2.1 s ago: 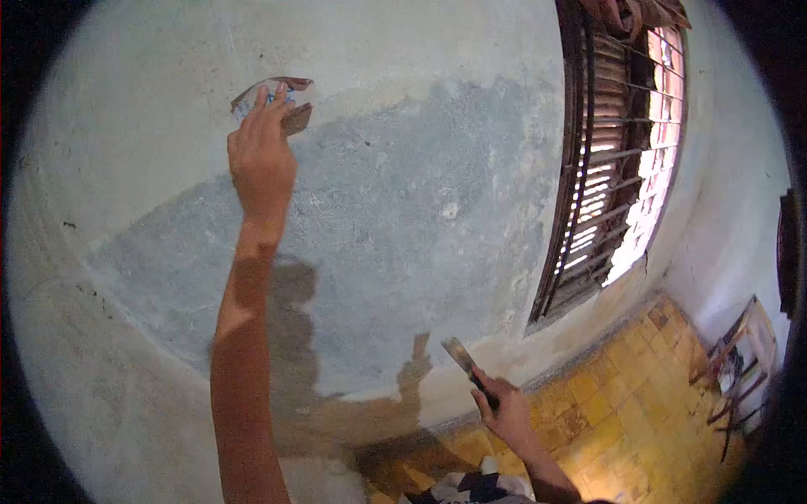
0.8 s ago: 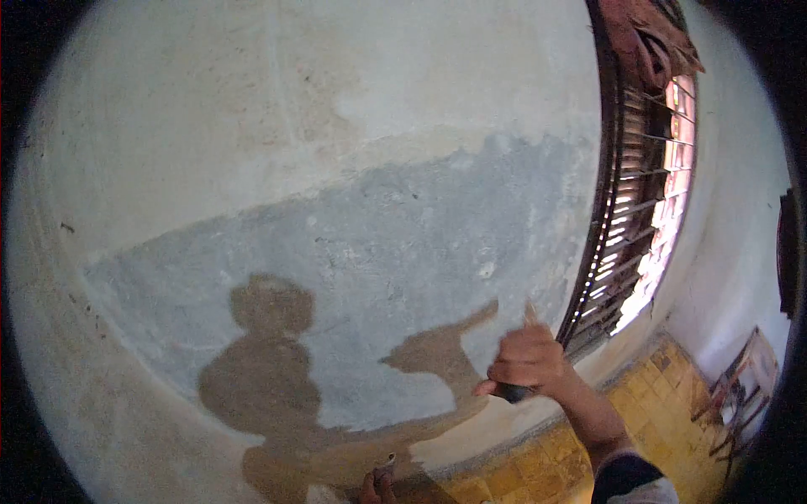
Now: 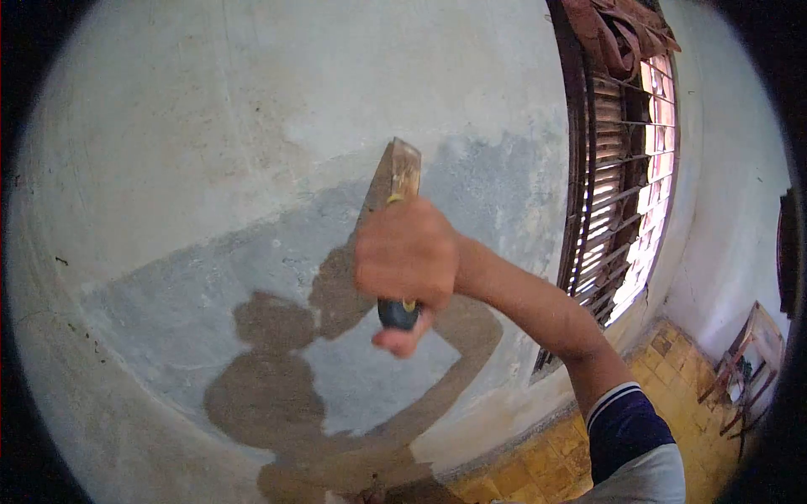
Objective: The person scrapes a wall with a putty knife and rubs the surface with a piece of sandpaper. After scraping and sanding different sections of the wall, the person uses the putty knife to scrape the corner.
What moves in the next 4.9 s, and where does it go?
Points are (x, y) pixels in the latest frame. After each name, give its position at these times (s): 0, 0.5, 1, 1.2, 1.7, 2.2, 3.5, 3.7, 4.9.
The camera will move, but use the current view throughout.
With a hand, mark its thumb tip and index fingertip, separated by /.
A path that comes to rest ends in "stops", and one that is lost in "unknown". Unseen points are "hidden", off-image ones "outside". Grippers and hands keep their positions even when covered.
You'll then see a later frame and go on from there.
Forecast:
putty knife with black and yellow handle: (401, 214) (445, 181) (351, 223) (325, 284) (284, 244) (351, 234) (487, 396) (467, 404) (403, 210)
folded piece of sandpaper: (376, 485) (390, 482) (392, 490) (385, 493) (362, 497) (349, 488) (372, 492) (364, 491) (340, 470)
left hand: (387, 500)/(370, 478) (396, 498)/(379, 478) outside/(372, 491) outside/(366, 492) outside/(336, 496) (327, 489)/(322, 472) outside/(364, 495) (350, 500)/(346, 492) (337, 483)/(329, 470)
right hand: (373, 335)/(386, 282) (426, 313)/(425, 261) (365, 347)/(350, 299) (355, 393)/(337, 347) (302, 374)/(300, 315) (340, 342)/(356, 300) (490, 436)/(502, 416) (479, 430)/(488, 409) (414, 233)/(422, 215)

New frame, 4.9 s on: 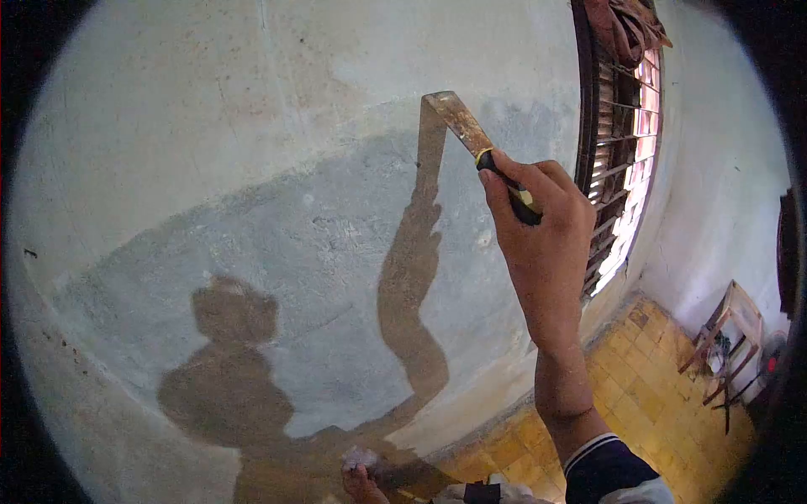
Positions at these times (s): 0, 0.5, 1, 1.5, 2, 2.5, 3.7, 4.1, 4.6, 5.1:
putty knife with black and yellow handle: (484, 156) (489, 156) (487, 155) (515, 153) (531, 135) (547, 148) (535, 460) (531, 427) (499, 282) (441, 167)
folded piece of sandpaper: (361, 459) (360, 461) (365, 461) (386, 454) (453, 440) (493, 438) outside outside (421, 477) (406, 492)
left hand: (361, 473)/(348, 460) (363, 471)/(358, 463) (368, 475)/(355, 468) (388, 466)/(371, 455) (443, 452)/(434, 449) (491, 446)/(480, 444) outside outside (419, 480)/(405, 481) (415, 491)/(426, 483)
right hand: (497, 179)/(503, 163) (498, 177)/(504, 163) (499, 179)/(503, 163) (517, 178)/(525, 163) (535, 159)/(538, 151) (554, 175)/(554, 158) (535, 468)/(542, 449) (523, 455)/(517, 442) (550, 399)/(538, 361) (467, 299)/(471, 250)

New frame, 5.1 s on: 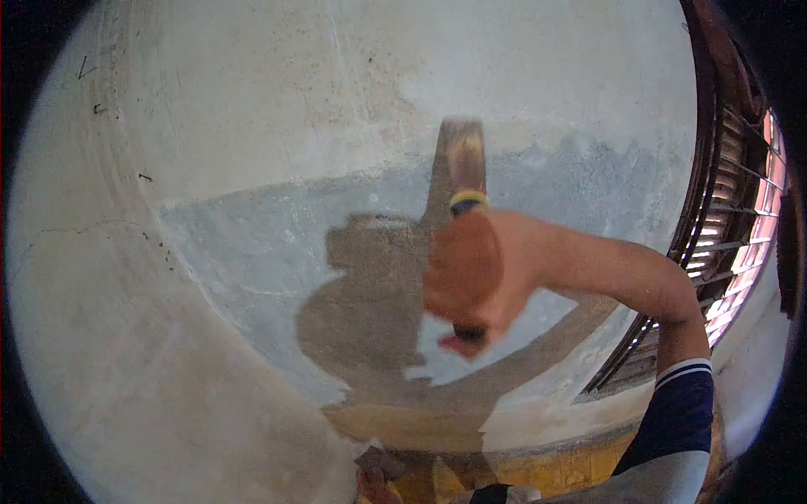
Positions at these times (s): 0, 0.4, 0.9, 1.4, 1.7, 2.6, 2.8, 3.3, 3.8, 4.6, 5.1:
putty knife with black and yellow handle: (469, 212) (451, 226) (454, 235) (460, 259) (456, 241) (459, 210) (486, 342) (505, 485) (512, 479) (495, 381) (412, 296)
folded piece of sandpaper: (380, 464) (359, 470) (357, 483) (361, 486) (359, 491) (341, 493) (341, 492) (339, 394) (448, 152) outside outside
left hand: (387, 467)/(400, 466) (349, 473)/(358, 481) (352, 491)/(364, 493) (355, 494)/(368, 489) (354, 500)/(370, 496) (332, 498)/(346, 502) (327, 494)/(338, 496) (344, 408)/(331, 382) (432, 179)/(468, 153) (366, 494)/(368, 489) (360, 503)/(365, 501)
right hand: (445, 339)/(467, 299) (437, 382)/(458, 333) (445, 382)/(463, 331) (464, 389)/(473, 339) (461, 382)/(469, 330) (436, 337)/(457, 283) (448, 459)/(472, 419) (485, 499)/(492, 494) (489, 490)/(502, 487) (459, 464)/(482, 438) (405, 406)/(421, 367)

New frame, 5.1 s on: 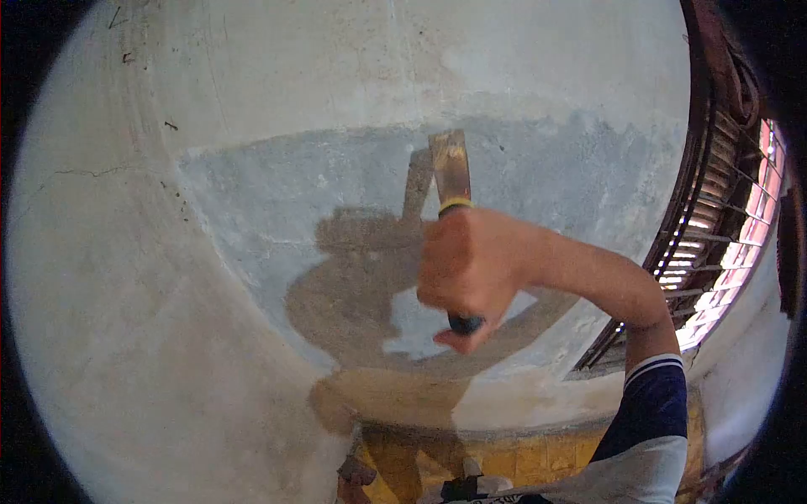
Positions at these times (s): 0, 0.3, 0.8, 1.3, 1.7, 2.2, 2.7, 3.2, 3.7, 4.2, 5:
putty knife with black and yellow handle: (455, 214) (468, 208) (432, 412) (431, 465) (461, 381) (493, 160) (495, 161) (490, 158) (498, 170) (494, 164) (496, 149)
folded piece of sandpaper: (357, 471) (350, 473) (347, 484) (337, 494) (357, 485) (358, 484) (357, 484) (356, 483) (361, 477) (351, 496) (333, 467)
left hand: (362, 465)/(366, 464) (360, 476)/(365, 478) (344, 491)/(353, 498) (336, 496)/(343, 498) (341, 485)/(346, 484) (347, 486)/(350, 481) (349, 480)/(350, 471) (354, 478)/(353, 467) (357, 484)/(353, 475) (347, 500)/(345, 491) (330, 471)/(325, 462)
right hand: (442, 319)/(460, 278) (453, 315)/(472, 267) (434, 482)/(413, 464) (422, 483)/(420, 468) (473, 405)/(477, 388) (511, 181)/(508, 160) (493, 188)/(514, 154) (491, 187)/(506, 154) (498, 195)/(513, 167) (493, 188)/(511, 177) (498, 172)/(513, 155)

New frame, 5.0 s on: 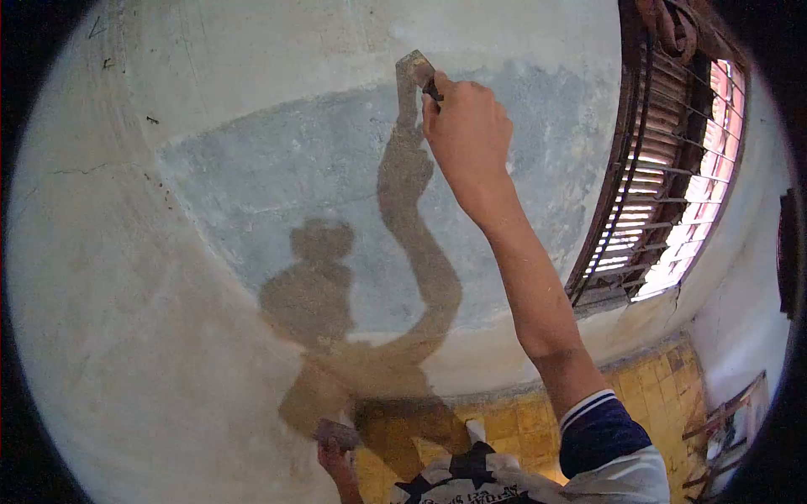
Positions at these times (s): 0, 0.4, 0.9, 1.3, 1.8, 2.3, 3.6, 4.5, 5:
putty knife with black and yellow handle: (431, 86) (420, 109) (476, 338) (496, 336) (490, 351) (492, 294) (423, 96) (424, 104) (442, 87)
folded piece of sandpaper: (335, 435) (327, 397) (321, 191) (408, 69) (372, 66) (334, 297) (358, 455) (353, 465) (395, 448)
left hand: (332, 438)/(327, 432) (324, 405)/(318, 394) (313, 198)/(312, 192) (403, 85)/(420, 63) (386, 93)/(391, 63) (338, 304)/(330, 301) (353, 462)/(352, 457) (347, 466)/(359, 457) (388, 454)/(390, 448)
right hand: (435, 101)/(446, 89) (428, 134)/(433, 106) (485, 351)/(484, 331) (505, 350)/(504, 331) (497, 364)/(495, 346) (500, 312)/(505, 289) (421, 110)/(424, 98) (428, 123)/(431, 103) (445, 112)/(448, 91)

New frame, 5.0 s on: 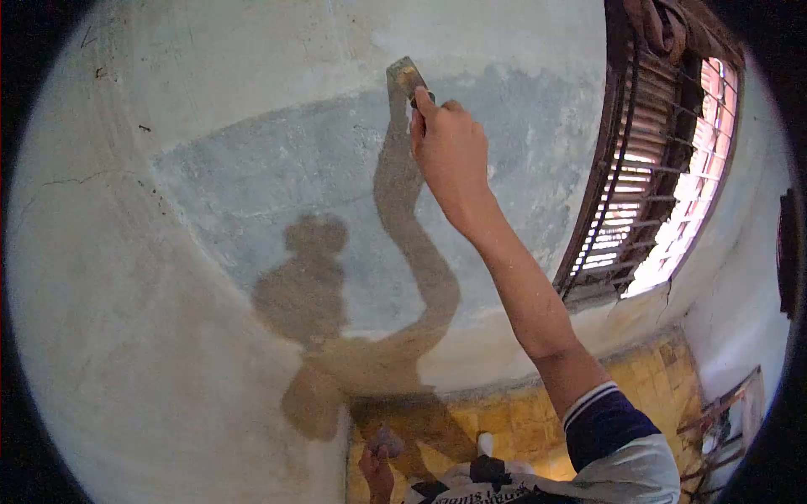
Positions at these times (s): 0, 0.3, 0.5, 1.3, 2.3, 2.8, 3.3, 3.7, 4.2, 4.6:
putty knife with black and yellow handle: (420, 96) (425, 88) (445, 146) (539, 282) (431, 119) (428, 132) (430, 118) (428, 114) (424, 121) (434, 100)
folded piece of sandpaper: (385, 442) (396, 440) (400, 430) (424, 349) (394, 401) (388, 406) (389, 405) (389, 404) (386, 408) (382, 411)
left hand: (379, 448)/(380, 443) (385, 445)/(388, 440) (400, 431)/(399, 425) (415, 349)/(401, 341) (393, 381)/(384, 373) (392, 396)/(390, 388) (383, 407)/(388, 399) (385, 409)/(388, 400) (381, 411)/(380, 403) (377, 407)/(375, 398)
right hand: (423, 121)/(426, 99) (428, 117)/(431, 93) (454, 179)/(453, 138) (532, 303)/(537, 291) (439, 204)/(440, 163) (438, 209)/(437, 170) (431, 205)/(436, 160) (431, 199)/(430, 158) (429, 207)/(429, 163) (434, 179)/(438, 140)

